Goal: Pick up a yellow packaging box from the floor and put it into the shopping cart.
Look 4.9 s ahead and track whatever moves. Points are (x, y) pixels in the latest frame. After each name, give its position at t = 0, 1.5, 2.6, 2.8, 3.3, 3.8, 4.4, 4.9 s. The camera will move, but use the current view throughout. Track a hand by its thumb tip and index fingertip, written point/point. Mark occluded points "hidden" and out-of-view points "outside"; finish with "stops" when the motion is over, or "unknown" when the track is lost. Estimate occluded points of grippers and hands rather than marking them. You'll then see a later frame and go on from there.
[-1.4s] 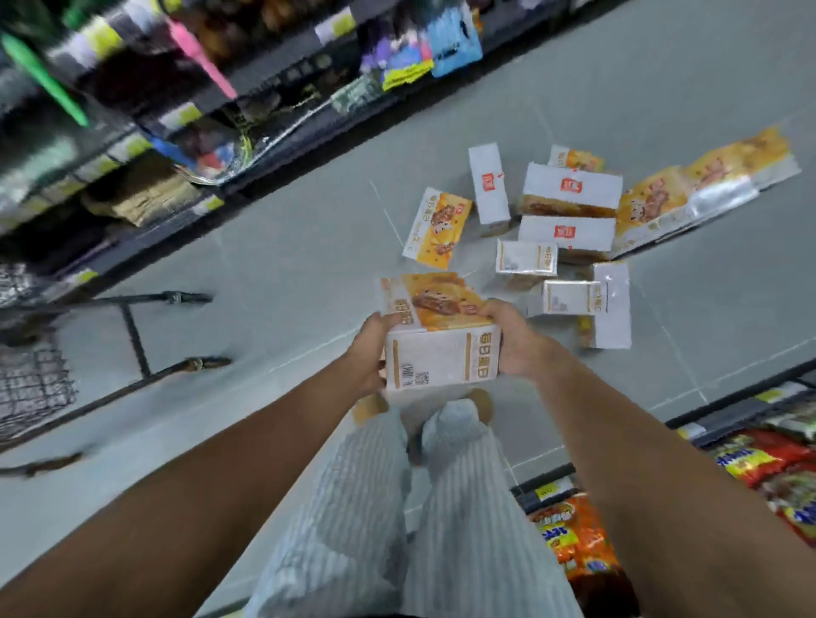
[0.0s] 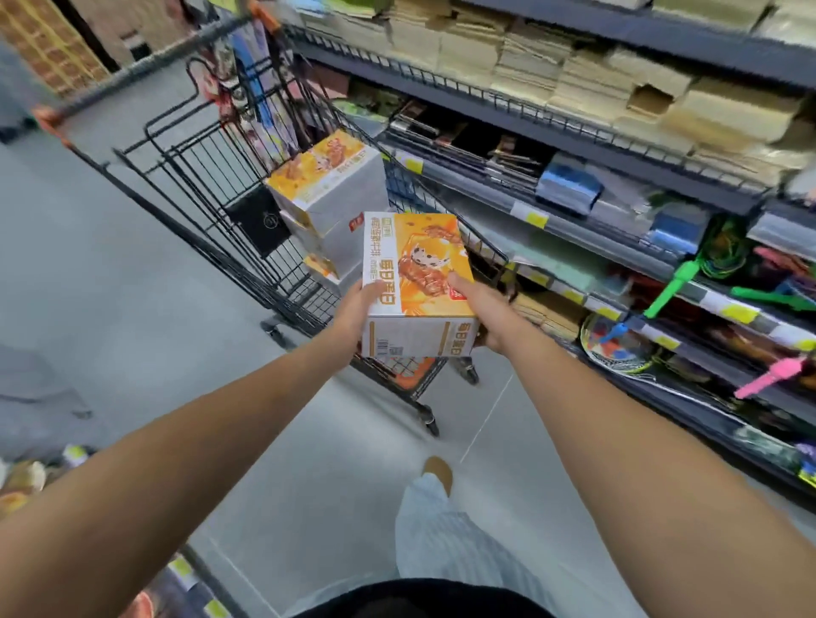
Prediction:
yellow and white snack box: (418, 283) (312, 137) (315, 144) stops
left hand: (383, 287)/(388, 288) (274, 151)/(267, 166) (574, 408)/(569, 422) (696, 539)/(670, 545) outside outside outside outside
right hand: (444, 270)/(443, 287) (311, 158)/(343, 167) (610, 466)/(597, 460) (711, 600)/(692, 583) outside outside outside outside

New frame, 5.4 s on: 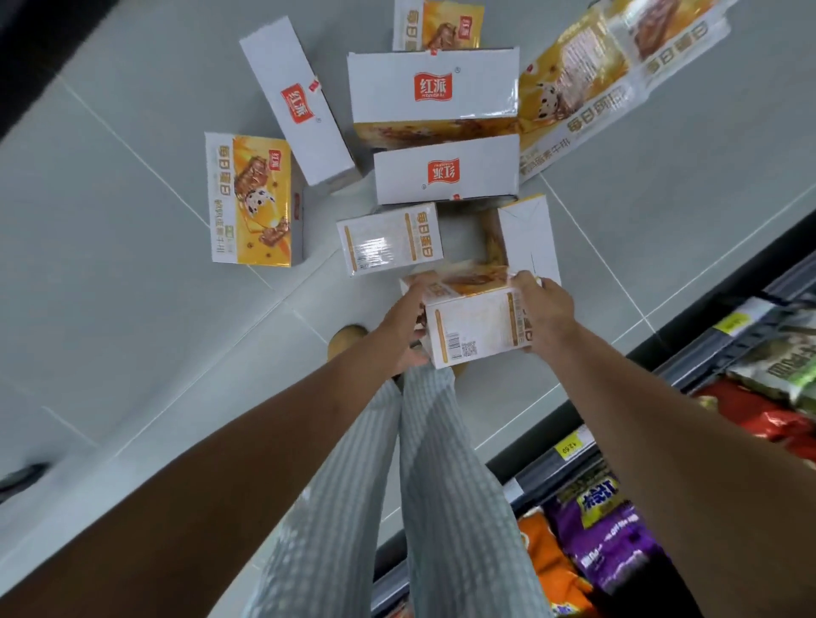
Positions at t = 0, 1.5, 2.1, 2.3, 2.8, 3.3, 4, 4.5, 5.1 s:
small yellow and white snack box: (473, 319) outside hidden outside outside outside outside stops

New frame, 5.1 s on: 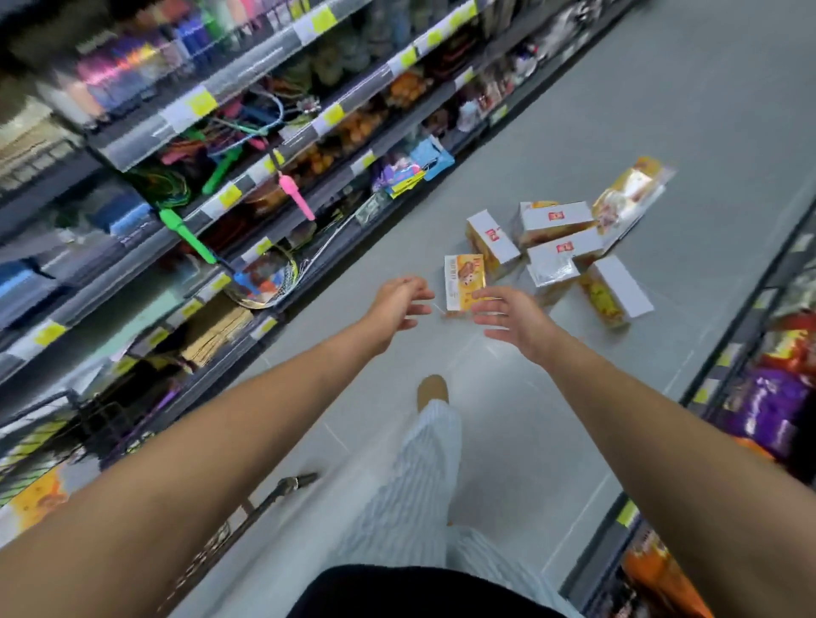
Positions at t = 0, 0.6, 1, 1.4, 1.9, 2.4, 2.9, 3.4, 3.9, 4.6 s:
small yellow and white snack box: (552, 270) (552, 270) (552, 270) (552, 270) (555, 272) (554, 275) (512, 251) (425, 256) (298, 373) (47, 520)
left hand: (422, 281)/(426, 285) (587, 161)/(575, 177) (604, 155)/(594, 168) (573, 201)/(567, 216) (543, 246)/(544, 256) (530, 249)/(538, 258) (497, 237)/(498, 241) (432, 256)/(409, 259) (308, 394)/(322, 391) outside/(20, 569)
right hand: (486, 291)/(475, 296) (623, 175)/(616, 179) (631, 164)/(629, 170) (594, 199)/(595, 204) (565, 249)/(569, 248) (563, 250)/(563, 256) (536, 223)/(532, 229) (434, 220)/(444, 244) (312, 332)/(317, 340) outside/(69, 483)

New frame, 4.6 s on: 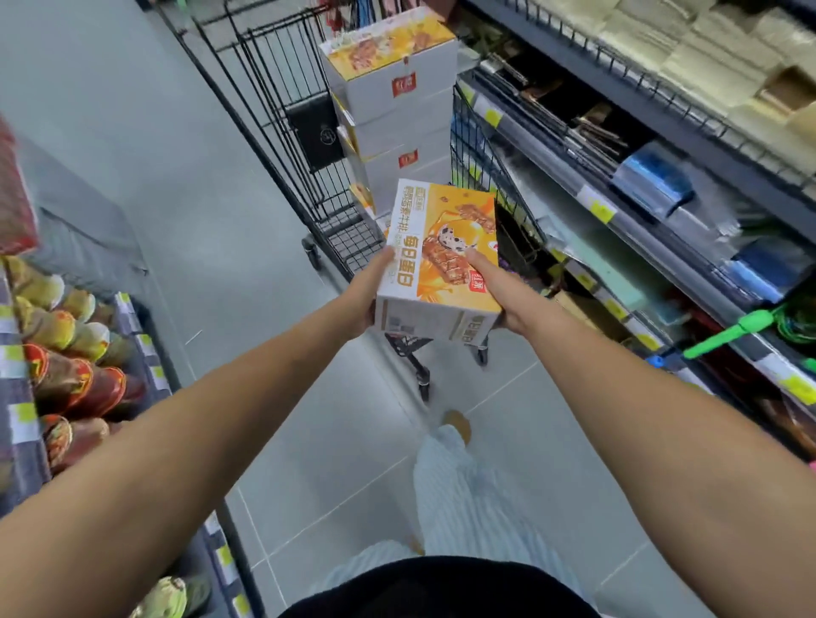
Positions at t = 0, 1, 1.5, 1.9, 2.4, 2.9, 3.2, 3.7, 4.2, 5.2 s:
small yellow and white snack box: (440, 261) (432, 220) (428, 205) stops
left hand: (393, 251)/(412, 270) (386, 194)/(381, 209) (398, 180)/(399, 193) (456, 239)/(458, 252) (551, 534)/(545, 539) outside outside outside outside outside
right hand: (466, 242)/(464, 270) (423, 208)/(417, 217) (423, 203)/(420, 203) (478, 267)/(471, 265) (570, 596)/(564, 571) outside outside outside outside outside

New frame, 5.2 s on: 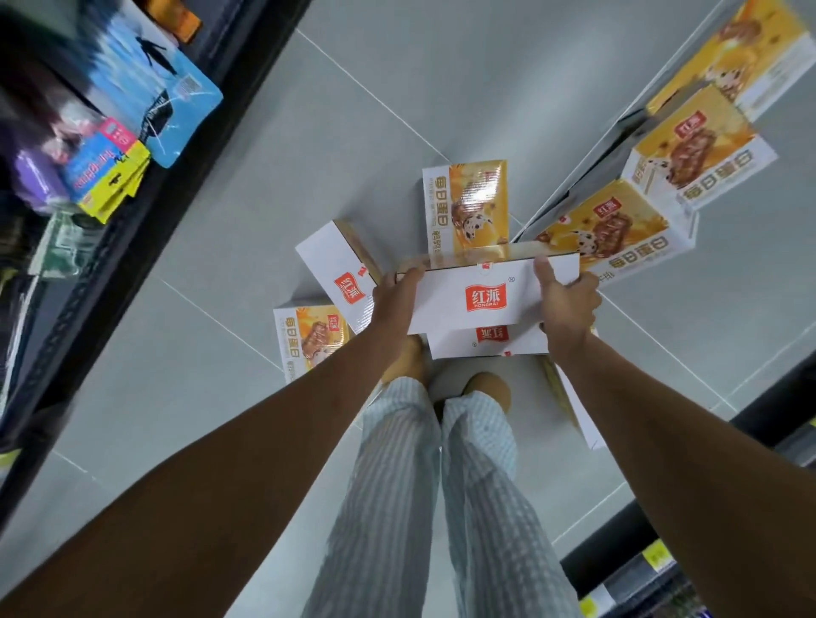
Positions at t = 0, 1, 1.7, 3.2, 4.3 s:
large yellow and white snack box: (487, 293) outside outside outside outside
left hand: (425, 264)/(417, 280) outside outside outside outside
right hand: (537, 254)/(575, 271) outside outside outside outside

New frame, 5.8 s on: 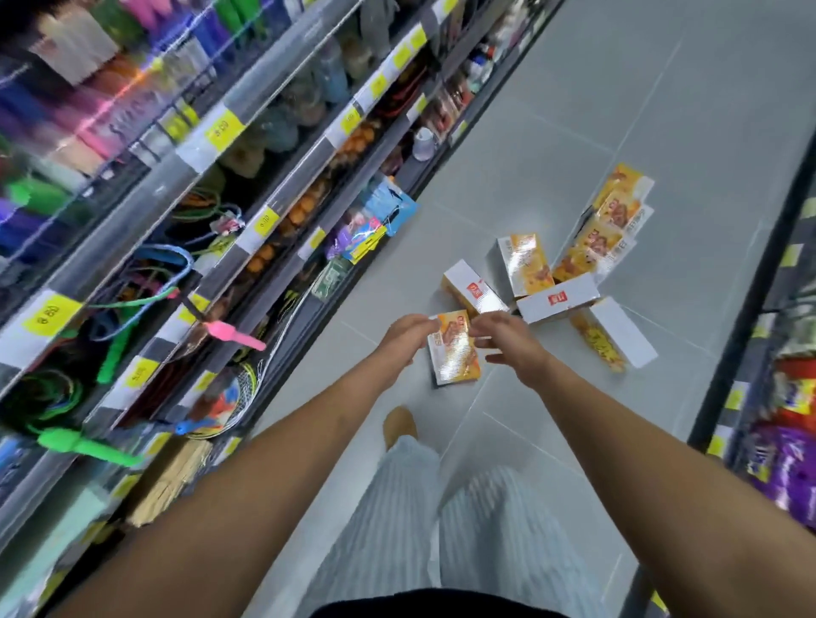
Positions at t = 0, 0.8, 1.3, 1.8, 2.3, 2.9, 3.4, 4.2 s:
yellow and white snack box: (473, 291) (473, 291) (472, 287) (470, 294) (498, 293) (478, 310) (439, 362) outside
left hand: (439, 320)/(435, 319) (515, 249)/(501, 248) (472, 288)/(458, 292) (467, 302)/(455, 308) (479, 290)/(470, 294) (457, 295)/(471, 308) (408, 371)/(425, 374) outside
right hand: (474, 323)/(470, 323) (520, 257)/(525, 253) (478, 291)/(490, 279) (471, 309)/(489, 284) (499, 288)/(514, 283) (511, 294)/(495, 309) (469, 365)/(461, 373) outside

